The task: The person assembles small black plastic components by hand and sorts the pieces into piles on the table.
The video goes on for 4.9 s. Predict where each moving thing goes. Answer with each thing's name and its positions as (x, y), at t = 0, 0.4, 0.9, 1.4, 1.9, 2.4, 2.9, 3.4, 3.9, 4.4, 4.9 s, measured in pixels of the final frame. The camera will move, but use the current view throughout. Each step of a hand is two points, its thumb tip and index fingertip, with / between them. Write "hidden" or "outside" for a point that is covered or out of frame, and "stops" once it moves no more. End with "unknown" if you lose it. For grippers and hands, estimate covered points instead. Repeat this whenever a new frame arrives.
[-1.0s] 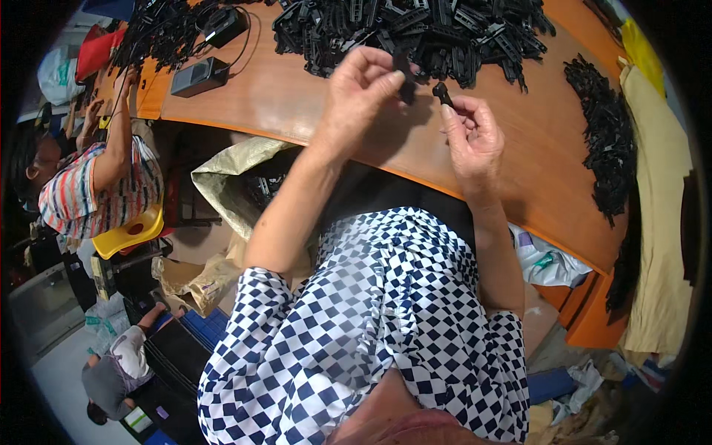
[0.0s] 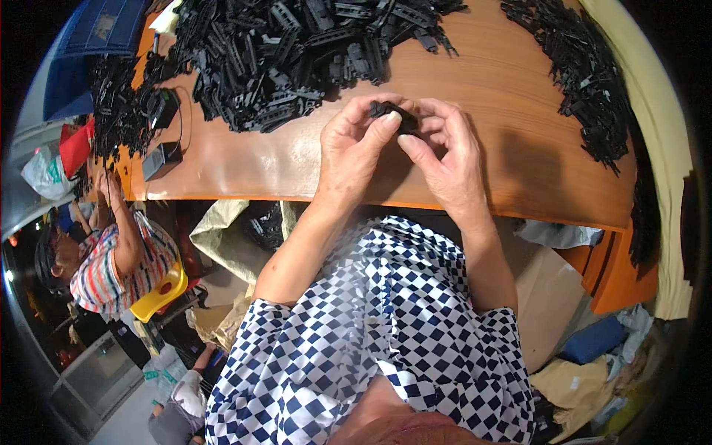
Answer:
black plastic housing: (392, 115) (445, 133) (420, 131) (395, 131) (372, 130) (358, 156) hidden hidden hidden (403, 140) (403, 140)
black plastic housing: hidden hidden hidden hidden (395, 98) (365, 135) (397, 115) (432, 113) (401, 128) (434, 140) (434, 140)
small black plastic lever: hidden hidden hidden hidden (457, 89) (399, 118) hidden hidden hidden hidden hidden
small black plastic lever: hidden hidden hidden hidden hidden (524, 98) (524, 98) (524, 98) (524, 98) (480, 88) (431, 81)
left hand: (398, 118)/(400, 99) (437, 135)/(442, 114) (400, 41)/(403, 24) (386, 7)/outside (395, 68)/(420, 61) (391, 84)/(407, 94) (422, 105)/(424, 90) (431, 113)/(436, 101) (420, 130)/(415, 118) (324, 55)/(330, 45) (338, 37)/(345, 29)
right hand: (404, 137)/(417, 113) (430, 153)/(443, 134) (575, 125)/(571, 103) (547, 93)/(552, 83) (466, 97)/(465, 84) (412, 128)/(408, 121) (426, 125)/(431, 107) (427, 131)/(434, 121) (436, 158)/(446, 142) (522, 102)/(508, 77) (442, 83)/(446, 77)

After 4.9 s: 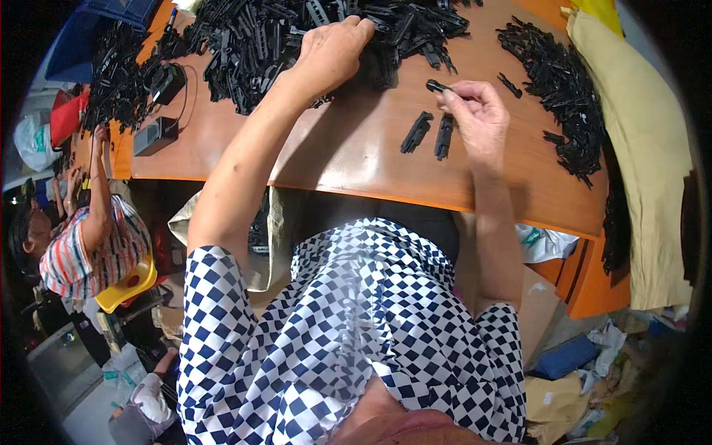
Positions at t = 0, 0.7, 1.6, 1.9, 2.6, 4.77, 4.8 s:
black plastic housing: hidden (411, 70) (448, 103) (463, 112) (467, 142) stops
small black plastic lever: (439, 88) (424, 68) hidden hidden hidden hidden hidden
left hand: (354, 39)/(362, 33) (411, 69)/(408, 52) (456, 104)/(454, 95) (471, 117)/(472, 108) (351, 52)/(380, 53) (460, 100)/(459, 84) (462, 100)/(463, 84)
right hand: (446, 93)/(450, 88) (427, 79)/(435, 70) (451, 125)/(462, 110) (457, 135)/(459, 132) (506, 85)/(501, 67) (461, 120)/(472, 103) (463, 121)/(472, 104)

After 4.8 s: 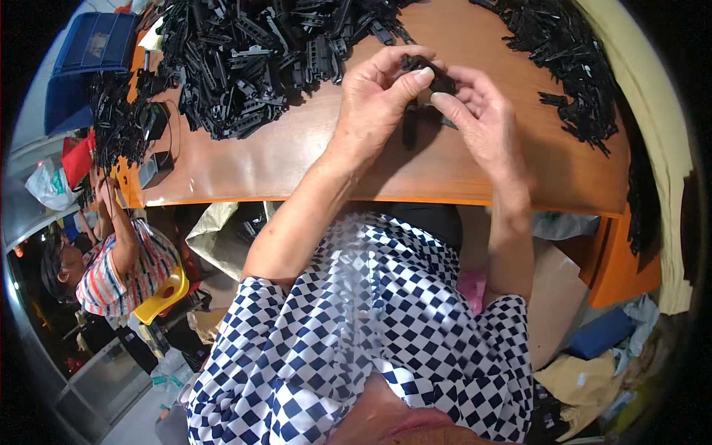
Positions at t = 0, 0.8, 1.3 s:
black plastic housing: (377, 123) (377, 123) (355, 118)
black plastic housing: (409, 127) (409, 127) (346, 117)
black plastic housing: (447, 121) (440, 115) (376, 97)
black plastic housing: (428, 75) (346, 91) hidden
left hand: (429, 74)/(430, 55) (367, 93)/(360, 77) (378, 119)/(361, 95)
right hand: (440, 96)/(448, 74) (449, 112)/(457, 86) (386, 112)/(381, 88)

